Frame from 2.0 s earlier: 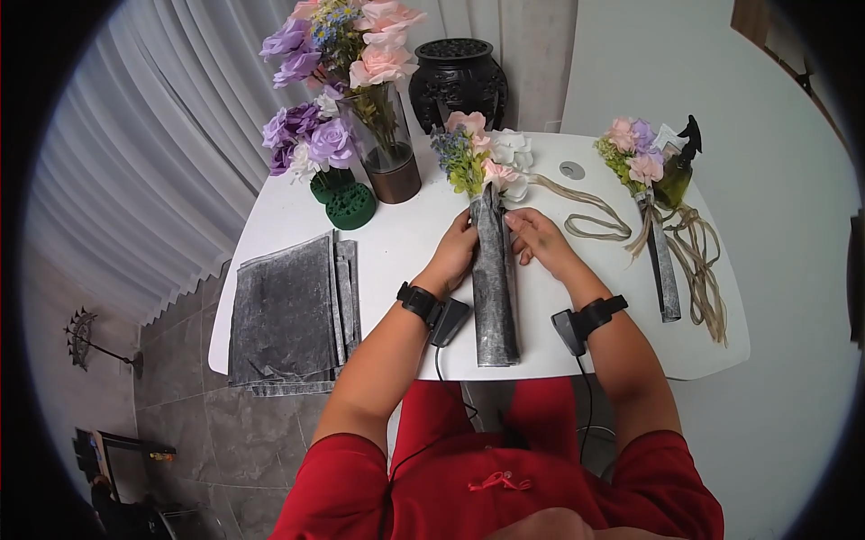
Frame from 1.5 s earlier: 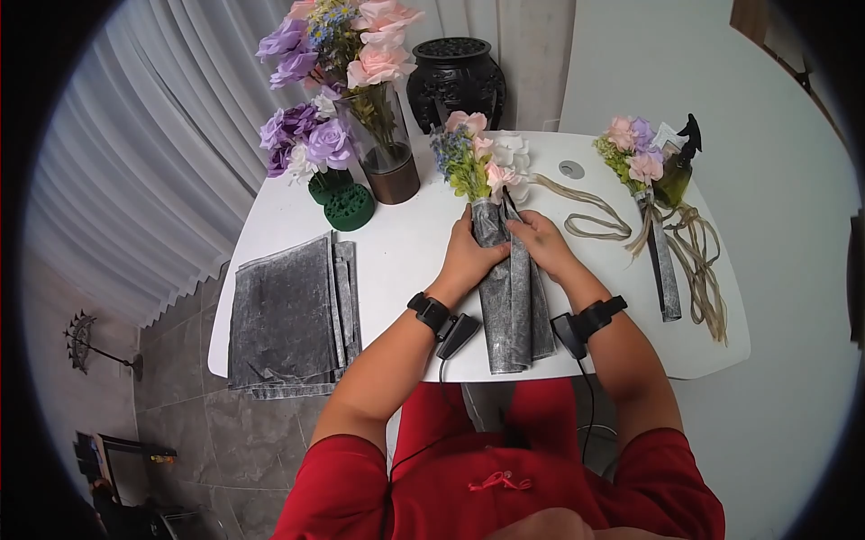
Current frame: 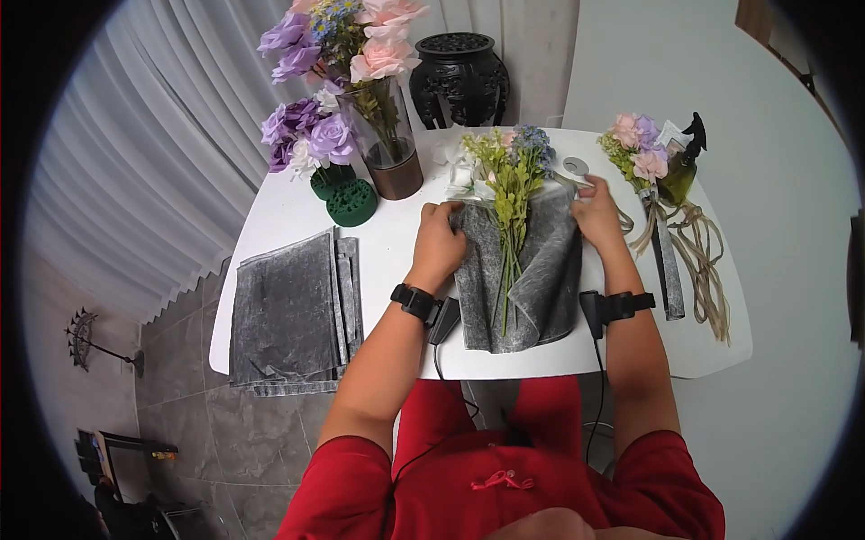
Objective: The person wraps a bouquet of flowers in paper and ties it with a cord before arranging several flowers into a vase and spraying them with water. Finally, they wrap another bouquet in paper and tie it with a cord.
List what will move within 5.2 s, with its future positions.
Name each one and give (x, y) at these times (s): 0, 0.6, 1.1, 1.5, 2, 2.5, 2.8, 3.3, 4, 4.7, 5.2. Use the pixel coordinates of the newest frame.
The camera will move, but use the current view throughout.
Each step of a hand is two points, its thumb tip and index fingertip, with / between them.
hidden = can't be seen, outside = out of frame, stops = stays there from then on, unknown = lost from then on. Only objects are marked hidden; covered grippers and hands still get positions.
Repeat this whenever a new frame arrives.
white flower bunch with greenery: (506, 202) (506, 202) (494, 197) (502, 197) (552, 121) (538, 124) (581, 144) (575, 142) (587, 178) (593, 181) (566, 169)
left hand: (456, 232)/(457, 203) (477, 252)/(489, 240) (490, 257)/(500, 231) (488, 255)/(493, 247) (483, 220)/(492, 225) (513, 238)/(525, 223) (506, 235)/(511, 246) (504, 233)/(507, 244) (508, 246)/(520, 249) (510, 267)/(528, 283) (499, 256)/(513, 273)
right hand: (574, 200)/(578, 188) (531, 229)/(537, 235) (510, 238)/(514, 234) (512, 236)/(513, 228) (529, 205)/(517, 197) (514, 221)/(508, 196) (512, 215)/(508, 207) (523, 205)/(524, 201) (566, 182)/(550, 181) (573, 190)/(545, 193) (553, 190)/(539, 185)

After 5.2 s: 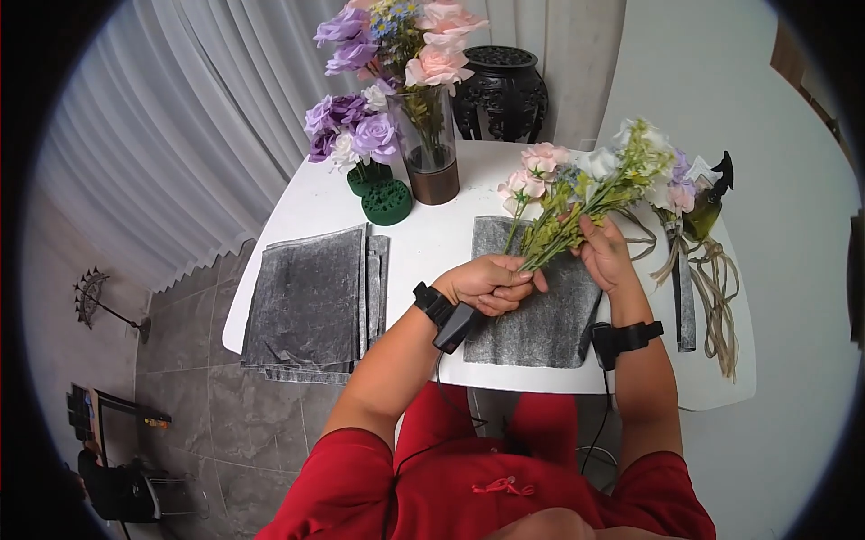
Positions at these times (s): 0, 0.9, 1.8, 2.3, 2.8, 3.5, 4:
white flower bunch with greenery: (601, 196) (638, 201) (640, 204) (635, 193) outside (452, 31) (444, 35)
left hand: (529, 272)/(540, 289) (525, 229)/(532, 246) (433, 112)/(378, 98) (426, 73)/(377, 65) (415, 73)/(368, 71) stops
right hand: (587, 214)/(573, 208) (612, 202)/(604, 204) (615, 204)/(611, 207) (612, 196)/(609, 198) outside (439, 87)/(453, 76) (447, 50)/(458, 46)

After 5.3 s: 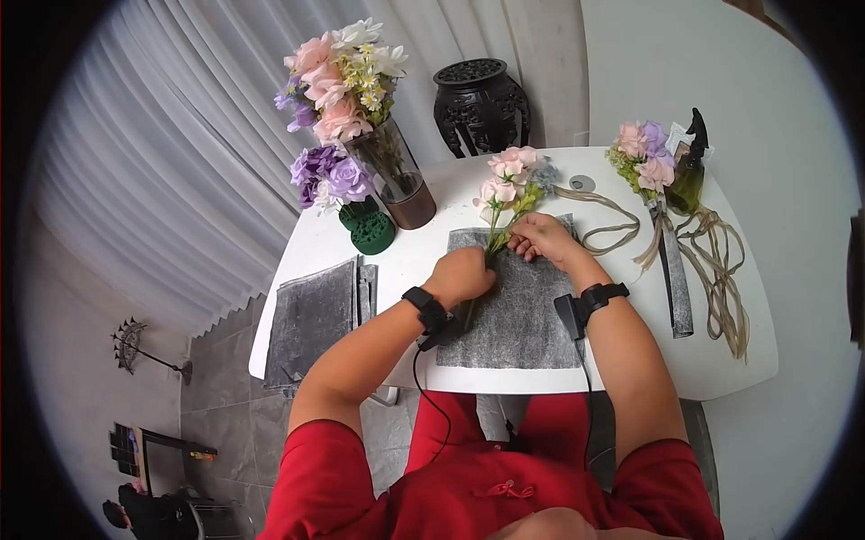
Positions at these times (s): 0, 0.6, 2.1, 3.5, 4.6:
pink rose and blue flower bunch: (506, 216) (536, 185) (550, 171) (378, 140) (398, 147)
round green flower holder: (373, 234) (373, 234) (420, 269) (433, 265) (429, 267)
left hand: (489, 271)/(474, 263) (507, 257)/(512, 265) (425, 283)/(406, 230) (430, 286)/(412, 238) (428, 291)/(414, 245)
right hand: (512, 224)/(513, 235) (525, 199)/(510, 202) (542, 176)/(532, 180) (362, 192)/(375, 197) (430, 214)/(435, 185)

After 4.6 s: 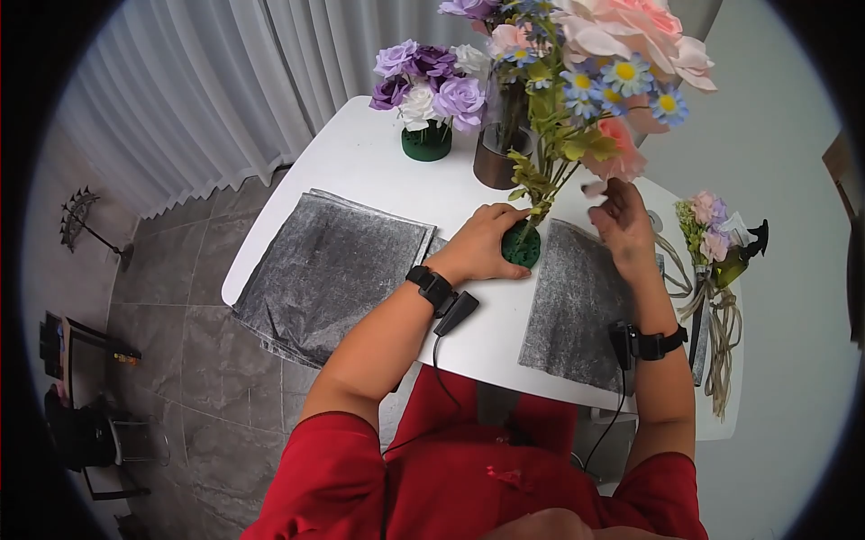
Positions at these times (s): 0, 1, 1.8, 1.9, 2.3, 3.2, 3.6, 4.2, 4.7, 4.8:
pink rose and blue flower bunch: (581, 115) (466, 70) (468, 85) (468, 85) (468, 85) (366, 76) (384, 65) stops
round green flower holder: (520, 244) (443, 182) stops
left hand: (524, 274)/(520, 216) (472, 184)/(428, 171) (422, 228)/(408, 182) (414, 253)/(394, 202) (423, 202)/(399, 164) (423, 134)/(417, 135) (435, 141)/(428, 141) (437, 153)/(423, 142) (396, 281)/(391, 237) (386, 271)/(388, 228)
right hand: (595, 208)/(601, 178) (643, 240)/(640, 235) (642, 241)/(638, 235) stops

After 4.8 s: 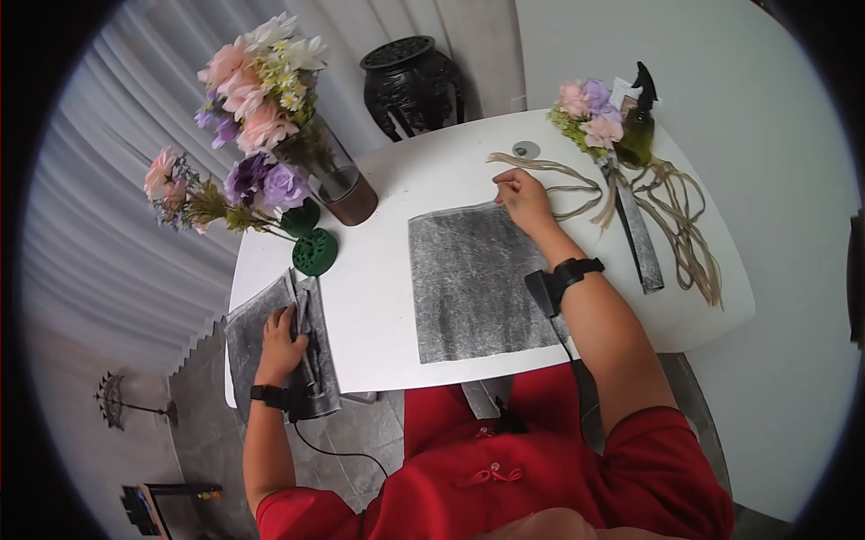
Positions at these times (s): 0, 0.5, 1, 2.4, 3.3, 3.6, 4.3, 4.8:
gray wrapping paper sheet: (481, 281) (481, 281) (481, 281) (481, 281) (481, 279) (482, 281) (490, 279) (308, 305)
tan twine cord: (569, 184) (573, 182) (571, 176) (759, 255) (679, 275) stops
left hand: (303, 336)/(291, 305) (347, 276)/(347, 264) (423, 251)/(412, 220) (420, 253)/(423, 229) (419, 245)/(410, 242) (423, 246)/(417, 231) (439, 272)/(434, 255) (248, 314)/(237, 294)
right hand: (501, 186)/(496, 183) (511, 169)/(508, 164) (539, 172)/(540, 167) (817, 168)/(812, 164) (513, 207)/(513, 190) (513, 212)/(511, 200) (514, 199)/(512, 192) (525, 183)/(522, 181)

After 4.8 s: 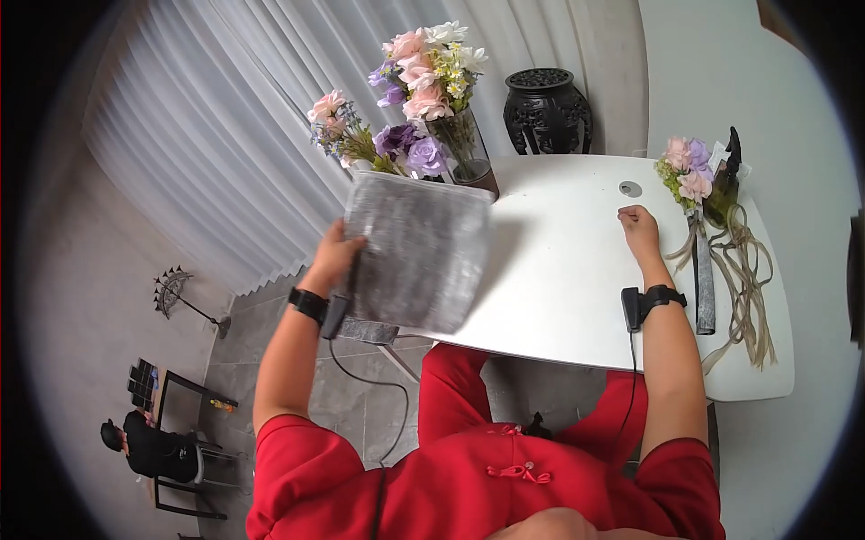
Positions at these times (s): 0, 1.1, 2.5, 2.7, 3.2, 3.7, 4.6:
gray wrapping paper sheet: (416, 252) (364, 266) stops
wrapped pink and purple bouquet: (697, 234) (693, 222) (562, 239) (564, 239) (561, 234) (565, 235) (570, 243)
tan twine cord: (695, 235) hidden (587, 243) (605, 228) (586, 226) (589, 240) (590, 243)
left hand: (365, 238)/(360, 222) (457, 264)/(458, 249) (562, 217)/(570, 225) (563, 212)/(568, 223) (553, 207)/(566, 223) (556, 207)/(573, 225) (562, 212)/(574, 222)
right hand: (622, 214)/(620, 212) (697, 221)/(703, 215) (596, 223)/(596, 224) (621, 208)/(623, 211) (625, 199)/(631, 194) (578, 233)/(579, 230) (581, 233)/(582, 236)

